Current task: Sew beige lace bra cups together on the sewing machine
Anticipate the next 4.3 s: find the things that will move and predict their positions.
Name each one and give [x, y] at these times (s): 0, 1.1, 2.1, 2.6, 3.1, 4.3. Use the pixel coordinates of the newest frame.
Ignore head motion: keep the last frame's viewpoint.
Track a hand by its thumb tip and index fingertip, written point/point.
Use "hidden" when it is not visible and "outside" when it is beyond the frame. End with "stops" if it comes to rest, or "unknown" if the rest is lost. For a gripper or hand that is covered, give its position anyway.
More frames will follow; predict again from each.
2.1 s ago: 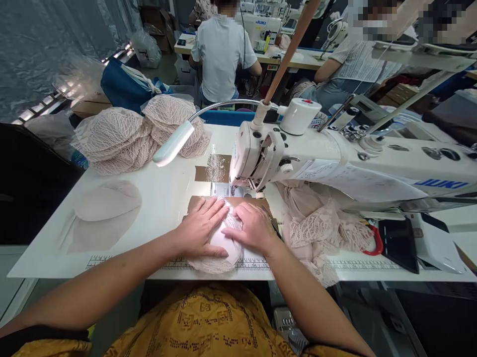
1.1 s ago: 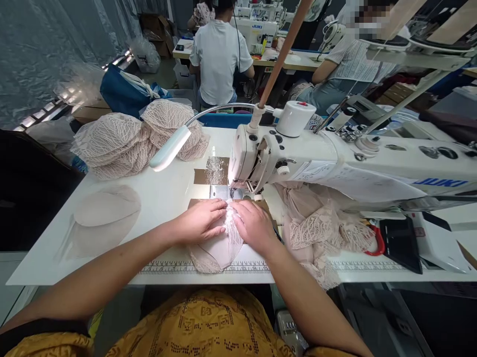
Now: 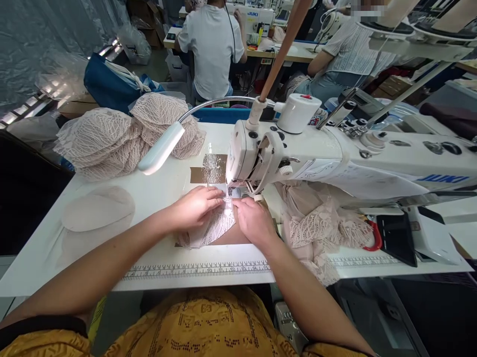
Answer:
beige lace bra cup: [208, 221] [202, 218] [202, 215] [202, 215] [203, 214] [204, 200]
left hand: [212, 211]/[226, 205] [216, 216]/[213, 223] [219, 226]/[230, 223] [218, 225]/[228, 223] [218, 225]/[230, 217] [214, 205]/[228, 196]
right hand: [240, 208]/[231, 205] [237, 230]/[229, 220] [240, 235]/[230, 230] [243, 233]/[232, 225] [242, 230]/[231, 223] [239, 216]/[229, 213]

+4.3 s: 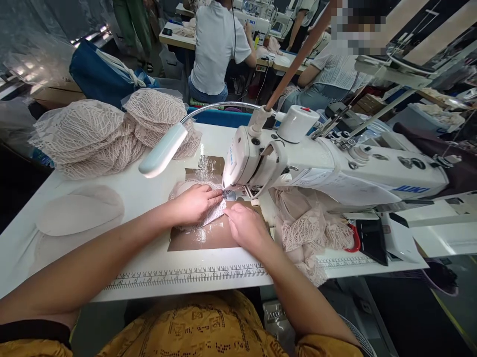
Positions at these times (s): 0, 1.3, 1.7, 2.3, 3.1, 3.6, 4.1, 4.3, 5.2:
beige lace bra cup: [198, 202] [196, 192] [202, 220] [204, 220] [199, 214] [199, 215] [200, 216] [201, 214] [202, 203]
left hand: [209, 207]/[223, 199] [211, 198]/[223, 194] [212, 208]/[206, 207] [207, 207]/[205, 211] [208, 209]/[207, 208] [215, 216]/[223, 211] [218, 214]/[224, 208] [218, 212]/[224, 205] [217, 208]/[225, 201]
right hand: [233, 219]/[223, 216] [232, 211]/[222, 202] [235, 209]/[225, 203] [237, 210]/[225, 205] [219, 231]/[216, 231] [232, 213]/[223, 207] [231, 212]/[222, 206] [231, 210]/[223, 202] [231, 212]/[224, 208]

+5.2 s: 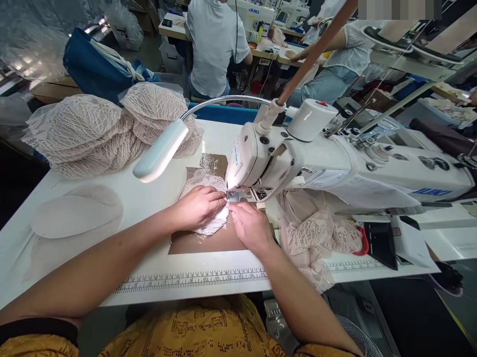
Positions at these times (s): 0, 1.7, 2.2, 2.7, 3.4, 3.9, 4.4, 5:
right hand: [234, 213]/[227, 208] [228, 218]/[222, 217] [225, 220]/[222, 211] [227, 216]/[224, 210] [236, 215]/[225, 210] stops

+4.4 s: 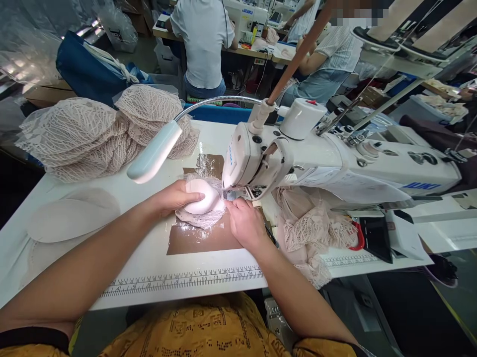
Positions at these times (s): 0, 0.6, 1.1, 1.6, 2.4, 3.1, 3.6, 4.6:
left hand: [210, 198]/[209, 193] [208, 195]/[208, 192] [202, 200]/[199, 198] [197, 209]/[193, 212] [220, 214]/[227, 206] [221, 212]/[225, 202] [218, 212]/[223, 203] [218, 223]/[223, 218]

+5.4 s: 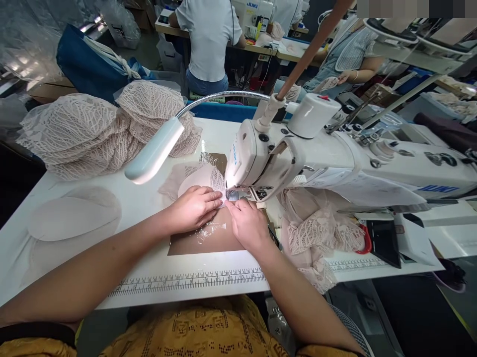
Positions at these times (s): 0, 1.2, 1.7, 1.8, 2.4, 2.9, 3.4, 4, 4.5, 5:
beige lace bra cup: [197, 188] [182, 173] [175, 172] stops
beige lace bra cup: [74, 219] [74, 219] [74, 219] [80, 227] [121, 282] [207, 247] [208, 237] [211, 238] [208, 231] [206, 224]
left hand: [217, 211]/[225, 205] [201, 186]/[203, 176] unknown
right hand: [236, 213]/[225, 200] [232, 211]/[224, 204] [233, 213]/[224, 204] [233, 213]/[225, 205] [234, 213]/[224, 205] [239, 211]/[231, 213] [228, 219]/[224, 216] [231, 216]/[226, 207] [233, 212]/[227, 204] [240, 209]/[231, 202]

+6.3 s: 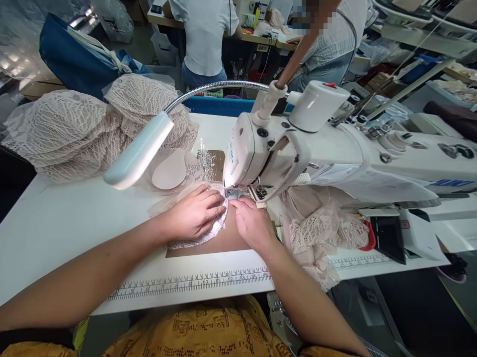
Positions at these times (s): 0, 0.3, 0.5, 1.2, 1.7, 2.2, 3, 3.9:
beige lace bra cup: [200, 216] [200, 216] [200, 215] [201, 208] [201, 203] stops
left hand: [218, 219]/[229, 209] [217, 219]/[229, 210] [217, 217]/[229, 206] [215, 211]/[229, 204] [217, 207]/[226, 198] [217, 223]/[224, 206] [207, 224]/[203, 217] [197, 228]/[206, 225]
right hand: [241, 210]/[228, 202] [237, 211]/[224, 204] [235, 209]/[225, 202] [235, 209]/[225, 204] [235, 210]/[223, 201] [238, 212]/[225, 205] [235, 215]/[221, 212] [236, 215]/[221, 210]

